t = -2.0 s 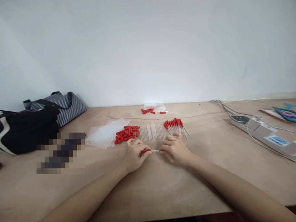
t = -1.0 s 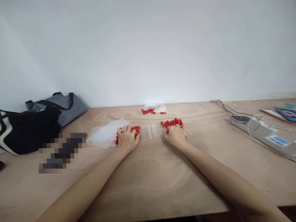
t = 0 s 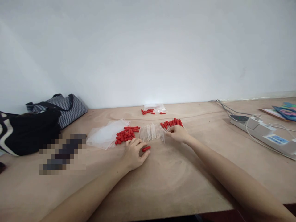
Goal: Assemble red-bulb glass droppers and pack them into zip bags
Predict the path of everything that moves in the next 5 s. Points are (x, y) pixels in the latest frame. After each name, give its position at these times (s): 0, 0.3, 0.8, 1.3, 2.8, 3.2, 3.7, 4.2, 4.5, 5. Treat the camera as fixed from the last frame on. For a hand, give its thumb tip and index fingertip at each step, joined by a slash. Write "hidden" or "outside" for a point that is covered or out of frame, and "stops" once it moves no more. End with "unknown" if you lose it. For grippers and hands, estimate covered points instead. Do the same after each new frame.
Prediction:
red rubber bulb: (146, 149) (145, 149) (144, 150) (146, 146) (148, 153) (148, 149) (162, 126) stops
clear glass tube: hidden (161, 147) (159, 150) (157, 146) (157, 152) (157, 149) (167, 132) hidden hidden hidden
left hand: (147, 150)/(147, 146) (146, 149)/(148, 150) (146, 150)/(147, 150) (146, 148)/(147, 148) (152, 154)/(152, 154) (150, 151)/(149, 151) (139, 143)/(138, 137) (136, 141)/(135, 139) (131, 135)/(132, 133) (136, 131)/(137, 131)

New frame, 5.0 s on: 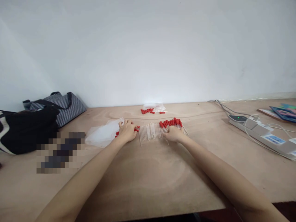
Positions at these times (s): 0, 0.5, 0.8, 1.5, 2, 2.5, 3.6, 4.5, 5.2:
red rubber bulb: hidden (138, 128) (148, 147) (147, 148) (148, 152) (148, 151) (162, 125) hidden hidden
clear glass tube: (164, 131) (166, 134) (163, 141) (157, 148) (156, 151) (156, 150) (166, 131) hidden hidden
left hand: (136, 130)/(137, 131) (139, 130)/(139, 130) (148, 148)/(150, 148) (149, 149)/(150, 150) (151, 152)/(151, 154) (151, 152)/(151, 153) (142, 145)/(139, 140) (132, 138)/(131, 136) (137, 137)/(138, 138)
right hand: (164, 133)/(168, 138) (168, 137)/(164, 136) (167, 143)/(163, 145) (160, 149)/(158, 151) (159, 150)/(158, 154) (158, 150)/(158, 154) (169, 128)/(170, 128) (161, 130)/(163, 132) (170, 137)/(167, 137)

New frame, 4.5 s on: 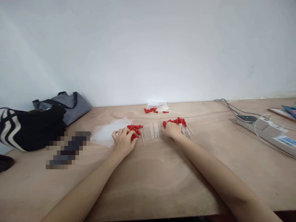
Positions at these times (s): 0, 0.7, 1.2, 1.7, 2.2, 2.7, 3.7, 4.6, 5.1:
red rubber bulb: hidden (140, 137) (152, 150) (152, 146) (152, 151) (152, 154) (151, 149) (172, 122) hidden
clear glass tube: hidden (170, 134) (166, 145) (161, 147) (160, 150) (160, 152) (160, 150) hidden hidden
left hand: (136, 137)/(135, 135) (141, 137)/(142, 138) (153, 150)/(155, 149) (153, 147)/(154, 148) (154, 151)/(155, 153) (157, 153)/(156, 156) (155, 150)/(155, 152) (136, 139)/(134, 137) (136, 131)/(133, 131)
right hand: (164, 129)/(166, 131) (174, 137)/(171, 136) (171, 147)/(169, 149) (167, 150)/(163, 150) (168, 150)/(162, 152) (163, 152)/(161, 156) (161, 149)/(159, 154) (175, 126)/(175, 124) (141, 140)/(144, 142)

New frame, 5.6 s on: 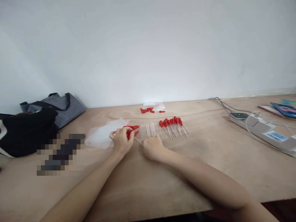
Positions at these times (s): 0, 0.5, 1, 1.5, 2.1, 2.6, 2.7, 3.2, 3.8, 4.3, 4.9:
red rubber bulb: (128, 134) (146, 149) (146, 145) (146, 147) (148, 151) (149, 152) (149, 152) (147, 148) (160, 125) (160, 124) hidden
clear glass tube: (140, 142) (158, 146) (156, 144) (156, 147) (156, 150) (156, 150) (157, 150) (155, 147) (164, 130) hidden hidden
left hand: (132, 132)/(132, 132) (149, 150)/(149, 146) (148, 146)/(149, 147) (148, 147)/(149, 148) (151, 150)/(152, 152) (152, 152)/(152, 154) (152, 152)/(152, 154) (151, 148)/(150, 149) (141, 141)/(140, 133) (138, 141)/(138, 135) (138, 138)/(138, 133)
right hand: (149, 147)/(148, 149) (163, 148)/(165, 146) (162, 144)/(161, 147) (160, 148)/(157, 149) (159, 149)/(159, 154) (157, 150)/(156, 156) (157, 150)/(156, 156) (157, 148)/(157, 152) (164, 131)/(166, 136) (162, 128)/(163, 133) (161, 128)/(162, 131)

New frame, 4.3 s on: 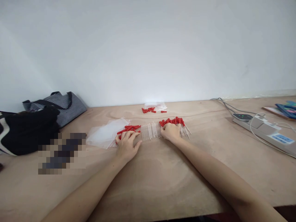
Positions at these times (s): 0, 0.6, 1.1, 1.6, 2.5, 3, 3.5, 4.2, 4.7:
red rubber bulb: hidden hidden (136, 133) (137, 132) (151, 148) (151, 145) (149, 148) (150, 151) (149, 148)
clear glass tube: hidden hidden hidden (161, 124) (162, 148) (160, 145) (158, 148) (158, 151) (158, 148)
left hand: (140, 140)/(139, 135) (140, 138)/(140, 133) (138, 135)/(136, 134) (137, 134)/(136, 134) (153, 148)/(153, 149) (151, 147)/(152, 146) (152, 148)/(153, 149) (154, 151)/(155, 153) (152, 148)/(152, 150)
right hand: (164, 128)/(165, 133) (163, 128)/(163, 131) (161, 129)/(162, 129) (162, 129)/(164, 133) (165, 148)/(167, 148) (163, 146)/(163, 149) (162, 150)/(161, 152) (159, 150)/(159, 154) (160, 148)/(159, 150)

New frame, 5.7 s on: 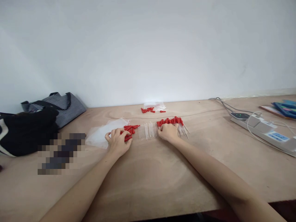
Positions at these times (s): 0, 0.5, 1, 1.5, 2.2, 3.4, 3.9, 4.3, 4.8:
red rubber bulb: hidden hidden (138, 141) (147, 149) (146, 145) (149, 152) (150, 153) (149, 153) (148, 135)
clear glass tube: hidden hidden hidden (162, 140) (161, 147) (157, 151) (158, 152) (157, 152) (157, 141)
left hand: (130, 138)/(129, 136) (129, 136)/(129, 138) (138, 141)/(138, 143) (149, 150)/(149, 151) (147, 146)/(148, 147) (151, 152)/(152, 154) (153, 154)/(153, 155) (153, 152)/(152, 154) (144, 142)/(143, 136)
right hand: (160, 130)/(162, 133) (158, 127)/(161, 130) (157, 130)/(158, 130) (164, 142)/(166, 144) (163, 146)/(165, 147) (159, 151)/(160, 155) (158, 153)/(158, 157) (157, 151)/(157, 156) (162, 143)/(161, 145)

